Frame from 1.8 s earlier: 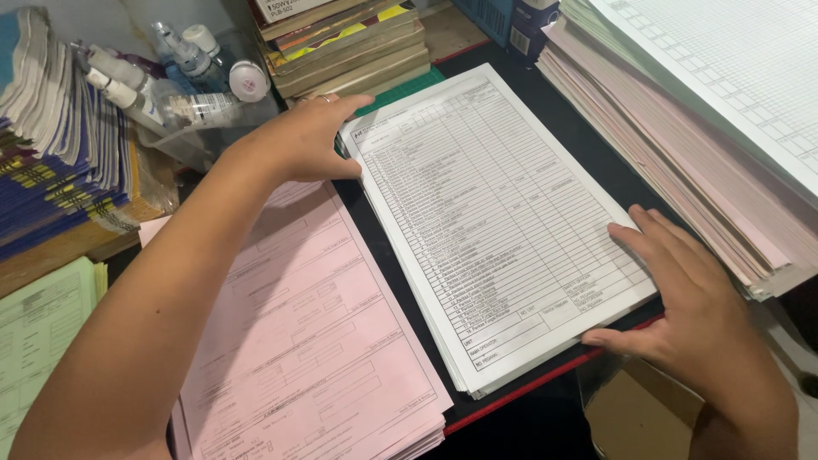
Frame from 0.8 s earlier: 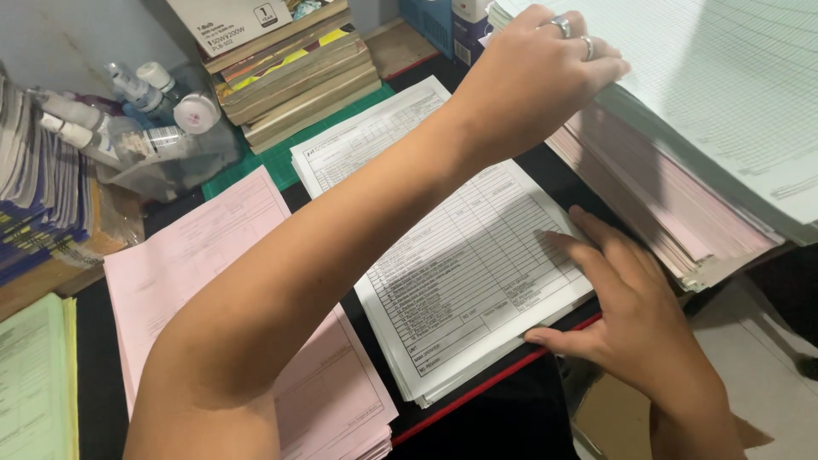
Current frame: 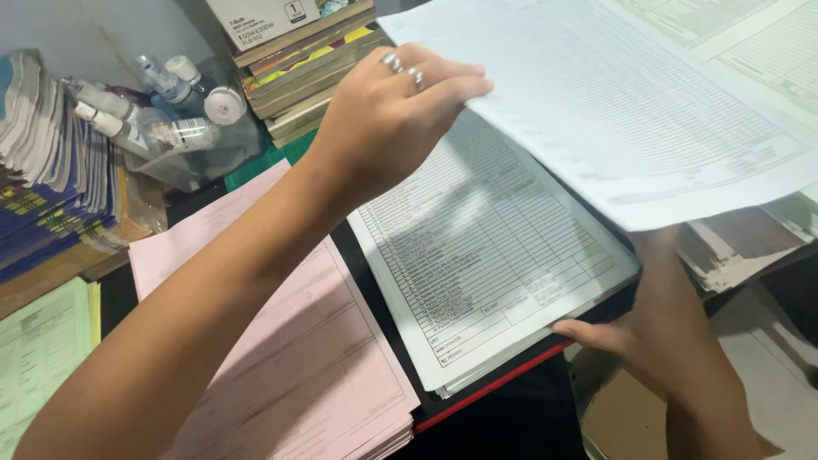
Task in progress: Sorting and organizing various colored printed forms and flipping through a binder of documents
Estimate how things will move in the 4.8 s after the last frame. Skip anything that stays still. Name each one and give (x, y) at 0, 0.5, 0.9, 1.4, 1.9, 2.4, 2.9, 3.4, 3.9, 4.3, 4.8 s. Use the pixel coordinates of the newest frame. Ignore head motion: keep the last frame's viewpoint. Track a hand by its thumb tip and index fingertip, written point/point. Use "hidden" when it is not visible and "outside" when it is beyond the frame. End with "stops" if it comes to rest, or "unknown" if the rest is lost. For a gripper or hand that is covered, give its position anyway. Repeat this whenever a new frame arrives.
light blue grid form: (613, 102) (465, 210) (463, 213) (461, 212) (459, 213) (459, 212) (201, 251) stops
green two-part checklist form: (754, 51) (754, 51) (754, 51) (754, 51) (754, 51) (754, 51) (697, 70) (532, 197) (13, 444) outside outside
left hand: (459, 87)/(484, 92) (373, 221)/(397, 220) (320, 189)/(364, 156) (323, 177)/(340, 99) (325, 165)/(333, 130) (315, 157)/(321, 133) (615, 71)/(599, 140) (433, 156)/(424, 198) outside outside outside
right hand: (555, 327)/(644, 202) (595, 280)/(619, 197) (592, 277)/(590, 220) (579, 279)/(586, 221) (594, 268)/(591, 221) (595, 253)/(591, 233) (597, 258)/(589, 242) (667, 222)/(661, 182) (198, 342)/(130, 355) (41, 412)/outside (37, 424)/(5, 429)

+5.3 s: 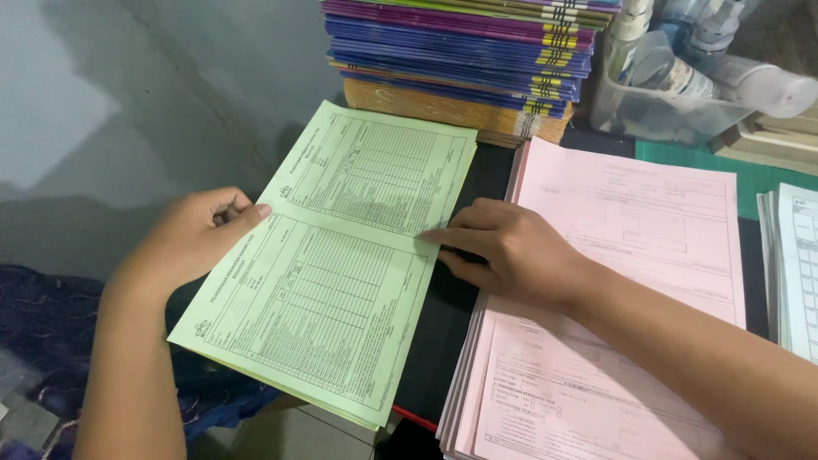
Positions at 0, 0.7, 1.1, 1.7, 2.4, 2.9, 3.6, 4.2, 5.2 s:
green two-part checklist form: (343, 233) (345, 232) (452, 185) stops
left hand: (265, 209)/(251, 242) (274, 210)/(276, 174) (297, 220)/(275, 151) outside/(532, 340) (441, 452)/(502, 338) (445, 451)/(504, 338) (568, 408)/(630, 317) (785, 265)/outside outside
right hand: (442, 255)/(423, 235) (454, 248)/(435, 235) (471, 272)/(469, 262) outside/(776, 424) outside/(751, 440) outside/(754, 441) outside outside outside

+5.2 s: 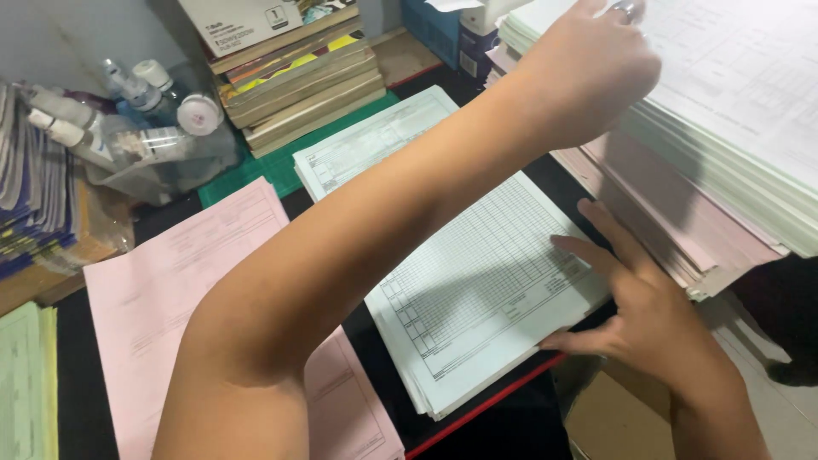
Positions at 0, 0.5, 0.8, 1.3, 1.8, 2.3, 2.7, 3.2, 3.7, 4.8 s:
white time sheet form: (735, 70) (748, 88) (746, 77) (750, 73) (730, 92) (644, 136) (481, 252) (455, 255) (443, 238) (450, 250)
left hand: (604, 89)/(615, 93) (576, 88)/(589, 103) (589, 67)/(600, 89) (618, 51)/(628, 61) (604, 39)/(626, 44) (503, 100)/(499, 114) (348, 224)/(351, 227) (322, 240)/(335, 240) (321, 225)/(331, 239) (284, 213)/(320, 159)
right hand: (547, 345)/(556, 246) (546, 349)/(561, 230) (545, 351)/(560, 233) (545, 350)/(559, 236) (545, 349)/(557, 234) (546, 349)/(569, 241) (572, 303)/(702, 200) (592, 300)/(619, 200) (629, 290)/(580, 235) (555, 316)/(562, 249)

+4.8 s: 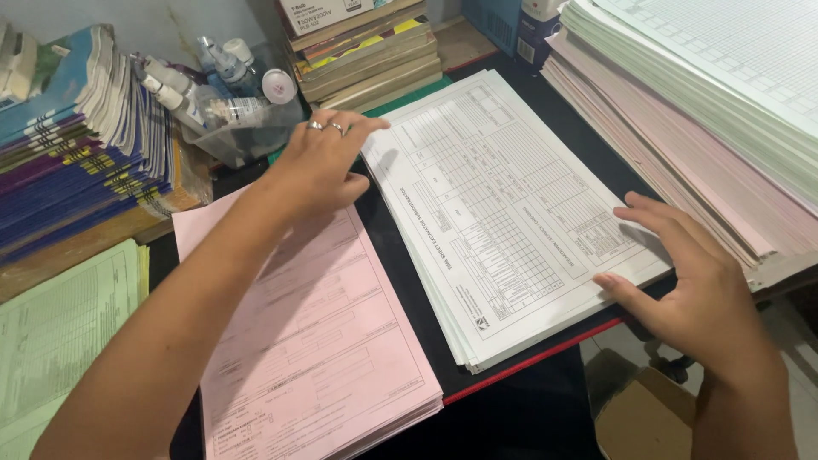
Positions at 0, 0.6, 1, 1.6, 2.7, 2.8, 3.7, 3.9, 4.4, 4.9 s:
white time sheet form: (505, 211) (495, 209) (496, 204) (495, 204) (494, 200) (496, 199) (521, 219) stops
light blue grid form: (741, 45) (741, 45) (741, 45) (741, 45) (741, 45) (741, 45) (741, 45) (741, 45) outside outside
left hand: (350, 174)/(386, 128) (365, 165)/(395, 94) (368, 164)/(400, 99) (368, 166)/(393, 99) (353, 150)/(395, 100) (352, 146)/(399, 101) (675, 75)/(733, 42) (684, 61)/(741, 43) (708, 53)/(720, 71) (717, 51)/(723, 64)
right hand: (602, 279)/(614, 216) (581, 315)/(598, 215) (581, 318)/(603, 210) (580, 321)/(603, 202) (574, 326)/(595, 202) (575, 325)/(601, 197) (581, 315)/(608, 203) stops

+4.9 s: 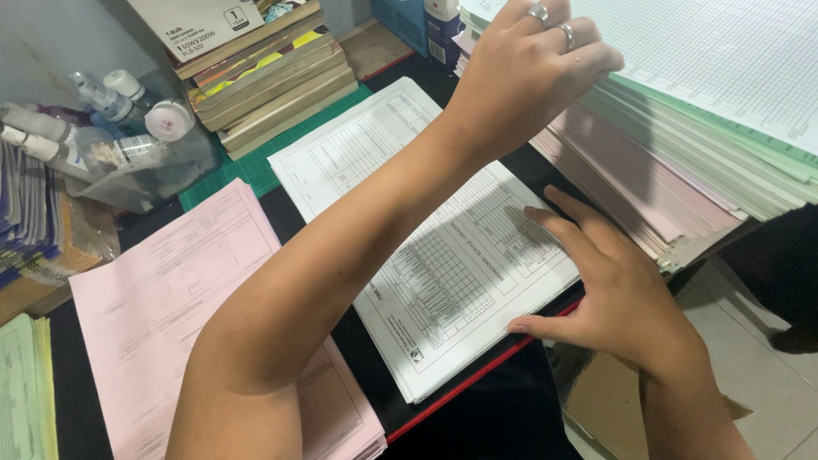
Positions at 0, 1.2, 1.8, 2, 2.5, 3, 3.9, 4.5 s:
light blue grid form: (716, 57) (627, 87) (452, 212) (423, 225) (401, 229) (413, 230) (404, 225) (400, 228)
left hand: (603, 51)/(611, 64) (513, 66)/(510, 85) (339, 219)/(342, 224) (329, 234)/(331, 237) (305, 252)/(320, 245) (329, 187)/(318, 120) (299, 213)/(306, 118) (297, 211)/(306, 117)
right hand: (512, 332)/(527, 216) (514, 330)/(528, 213) (539, 322)/(574, 217) (528, 333)/(629, 166) (518, 317)/(545, 185) (522, 279)/(529, 216) (535, 270)/(522, 225) (533, 269)/(524, 214)

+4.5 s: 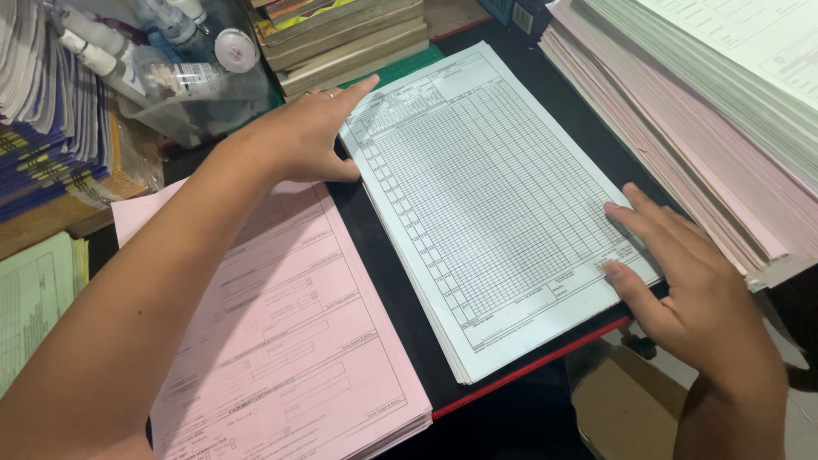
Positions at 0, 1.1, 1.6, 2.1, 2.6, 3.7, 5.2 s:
light blue grid form: (486, 207) (487, 223) stops
green docket form: (760, 36) (760, 36) (815, 77) outside (817, 94) (751, 144) (18, 439)
left hand: (354, 172)/(377, 73) (706, 73)/(765, 55) (704, 56)/(723, 78) (700, 57)/(721, 77) (706, 46)/(713, 62) (604, 106)/(580, 116) outside
right hand: (607, 272)/(604, 213) (614, 266)/(604, 218) (613, 265)/(602, 219) (615, 265)/(604, 219) (616, 266)/(604, 216) (646, 257)/(665, 177) (76, 242)/(82, 242)

